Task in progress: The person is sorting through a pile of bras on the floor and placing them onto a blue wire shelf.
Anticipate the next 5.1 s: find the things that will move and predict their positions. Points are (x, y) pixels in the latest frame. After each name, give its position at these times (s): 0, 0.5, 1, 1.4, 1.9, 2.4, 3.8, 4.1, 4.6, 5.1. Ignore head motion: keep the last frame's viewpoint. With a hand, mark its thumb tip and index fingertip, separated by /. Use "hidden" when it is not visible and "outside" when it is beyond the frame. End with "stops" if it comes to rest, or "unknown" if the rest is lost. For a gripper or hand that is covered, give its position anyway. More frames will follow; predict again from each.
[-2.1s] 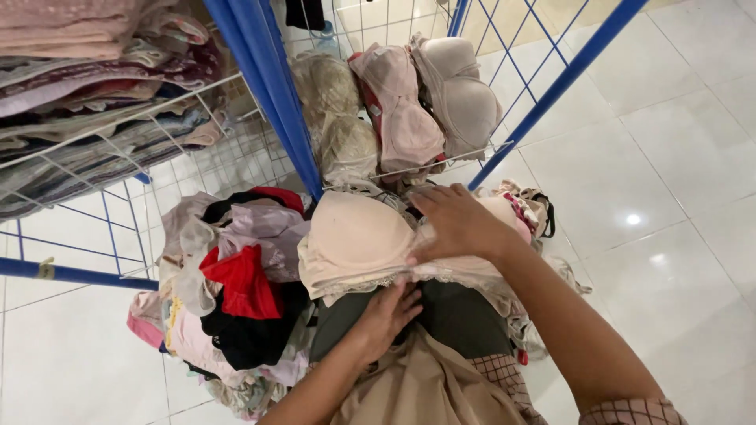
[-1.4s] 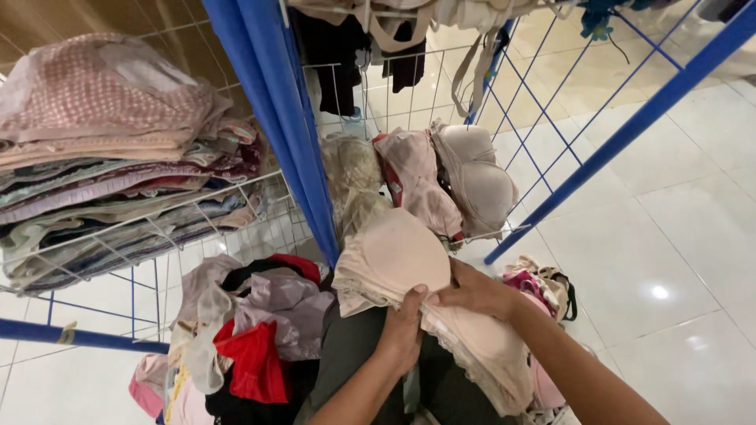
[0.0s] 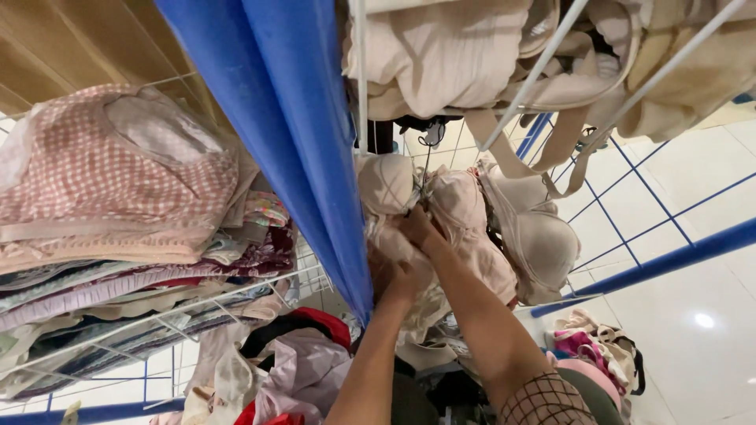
cream lace-trimmed bra stack: (387, 218) (392, 226) (392, 224) (405, 225) (396, 218) stops
pink padded bra: (591, 380) (591, 380) (591, 380) (591, 380) outside outside outside outside outside outside
left hand: (407, 260)/(374, 244) (426, 262)/(386, 239) (425, 298)/(406, 244) (416, 274)/(406, 239) (612, 418)/(622, 380) outside (473, 422)/(508, 406) outside outside outside
right hand: (407, 205)/(406, 195) (420, 245)/(426, 243) (420, 260)/(434, 246) (431, 311)/(446, 283) (592, 420)/(596, 411) outside outside outside outside outside

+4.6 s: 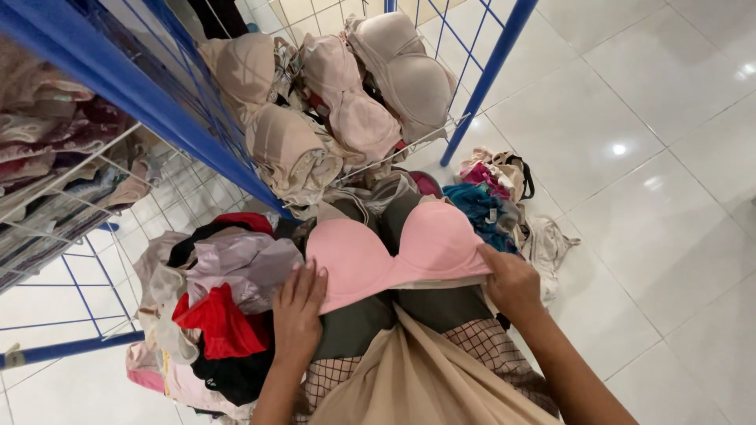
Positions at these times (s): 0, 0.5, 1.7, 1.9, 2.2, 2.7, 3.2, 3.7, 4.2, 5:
gray bra with magenta lining: (402, 187) (402, 187) (447, 190) (476, 188) (522, 184) (515, 203) (574, 186) (576, 240) (589, 258) (592, 265)
left hand: (305, 302)/(315, 268) (301, 301)/(309, 258) (455, 193)/(461, 189) (469, 193)/(474, 188) (492, 185)/(487, 176) (495, 165)/(496, 157) (587, 152)/(596, 147) (551, 183)/(552, 192) (568, 239)/(579, 233) (553, 220)/(577, 236)
right hand: (491, 264)/(483, 245) (480, 283)/(468, 251) (478, 201)/(479, 197) (510, 206)/(511, 199) (568, 198)/(571, 193) (513, 252)/(518, 239) (575, 226)/(615, 204) (592, 235)/(602, 217) (632, 250)/(603, 229) (640, 249)/(613, 241)

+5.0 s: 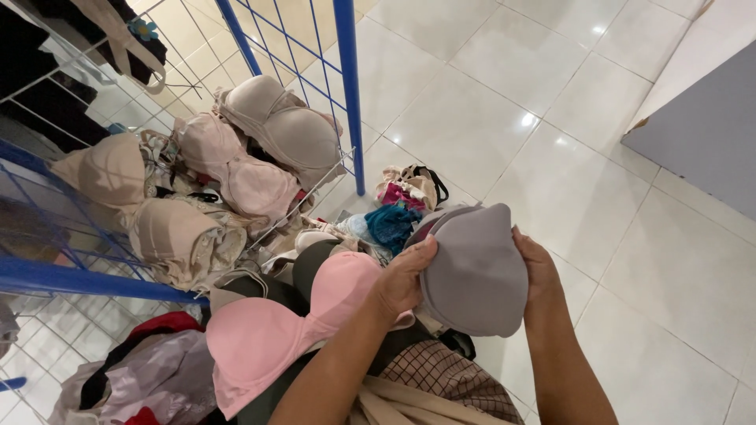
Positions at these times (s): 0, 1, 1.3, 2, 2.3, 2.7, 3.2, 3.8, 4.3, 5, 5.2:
gray bra with magenta lining: (472, 267) (473, 186) (473, 182) (314, 278) (320, 285) (291, 244) (321, 290) (332, 311) (297, 317) stops
left hand: (429, 236)/(457, 241) (438, 221)/(415, 185) (373, 203)/(370, 181) (162, 394)/(156, 354) (174, 406)/(167, 366) (103, 343)/(83, 319) (175, 386)/(167, 361) (225, 408)/(221, 381) (339, 288)/(313, 258) (340, 275)/(352, 261) (336, 268)/(348, 261)
right hand: (519, 228)/(497, 228) (524, 220)/(531, 200) (570, 204)/(574, 182) (414, 232)/(407, 224) (426, 246)/(406, 234) (422, 172)/(421, 168) (446, 239)/(435, 231) (440, 300)/(419, 287) (372, 282)/(372, 259) (356, 293)/(365, 253) (356, 292)/(364, 252)

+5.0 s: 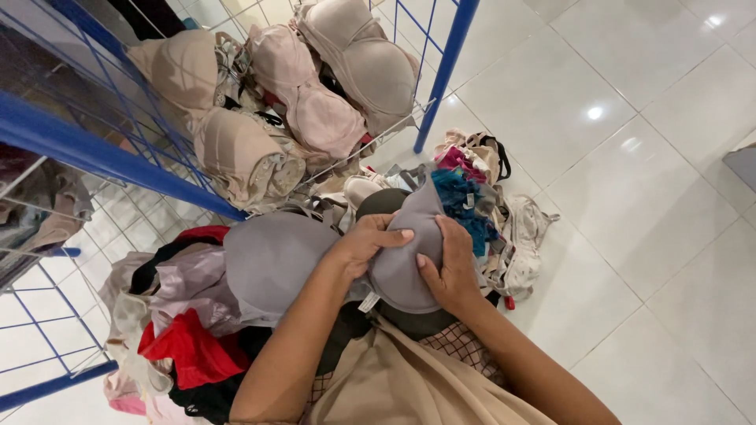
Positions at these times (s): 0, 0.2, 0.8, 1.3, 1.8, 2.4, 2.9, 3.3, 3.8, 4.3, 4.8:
teal lace bra: (464, 208) (464, 208) (464, 208) (464, 208) (457, 204) (524, 212) (543, 213) (572, 214) (641, 214) (395, 205) (353, 258)
left hand: (411, 234)/(421, 223) (406, 226)/(416, 221) (394, 215)/(406, 220) (378, 203)/(384, 185) (507, 239)/(509, 225) (509, 233)/(519, 212) (528, 221)/(538, 200) (528, 214)/(544, 198) (517, 171)/(528, 164) (260, 222)/(258, 225) (276, 313)/(270, 300)
right hand: (421, 257)/(441, 218) (422, 257)/(438, 217) (406, 254)/(421, 203) (472, 224)/(457, 205) (471, 255)/(477, 246) (564, 224)/(557, 225) (557, 220)/(592, 207) (595, 227)/(605, 216) outside/(748, 239) (532, 218)/(512, 210) (455, 277)/(432, 244)

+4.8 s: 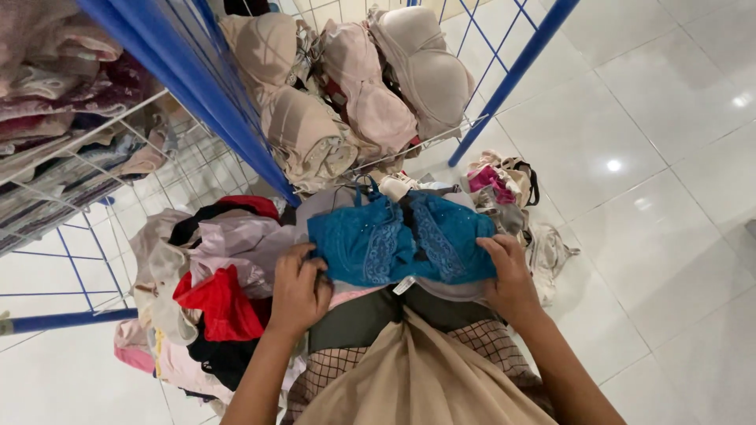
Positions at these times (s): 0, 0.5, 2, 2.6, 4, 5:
light blue lace bra: (492, 195) (492, 195) (492, 195) (492, 195) (546, 241) (559, 287)
left hand: (321, 278)/(320, 264) (318, 276)/(324, 253) (334, 216)/(315, 216) (376, 197)/(364, 162) (546, 292)/(548, 244) (531, 282)/(538, 274)
right hand: (494, 277)/(481, 240) (471, 299)/(476, 248) (456, 203)/(469, 206) (475, 213)/(484, 193) (599, 275)/(580, 264) (589, 299)/(608, 288)

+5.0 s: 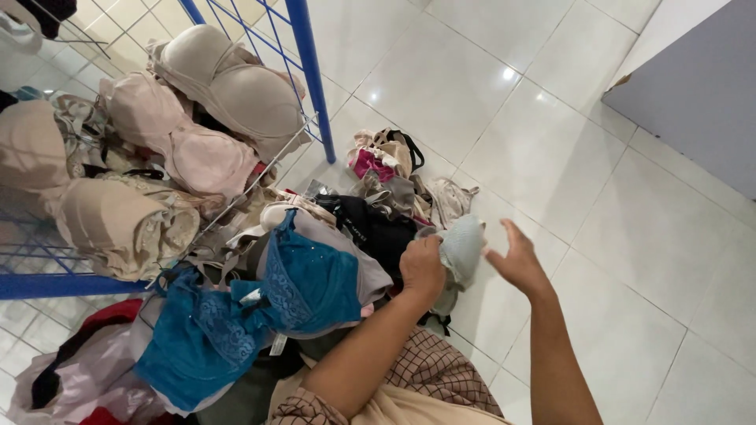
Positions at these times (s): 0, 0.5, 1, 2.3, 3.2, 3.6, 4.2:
light blue lace bra: (458, 248) (443, 241) (502, 210) (283, 298) (271, 311) (302, 292) (302, 292)
left hand: (434, 256)/(435, 246) (448, 255)/(448, 234) (369, 248)/(381, 220) (187, 416)/(168, 378) (214, 299)/(184, 268) (346, 204)/(334, 184) (332, 204)/(322, 197)
right hand: (483, 250)/(499, 228) (480, 250)/(473, 224) (628, 190)/(623, 188) (380, 292)/(373, 255) (335, 271)/(333, 226) (374, 197)/(403, 164) (384, 201)/(401, 185)

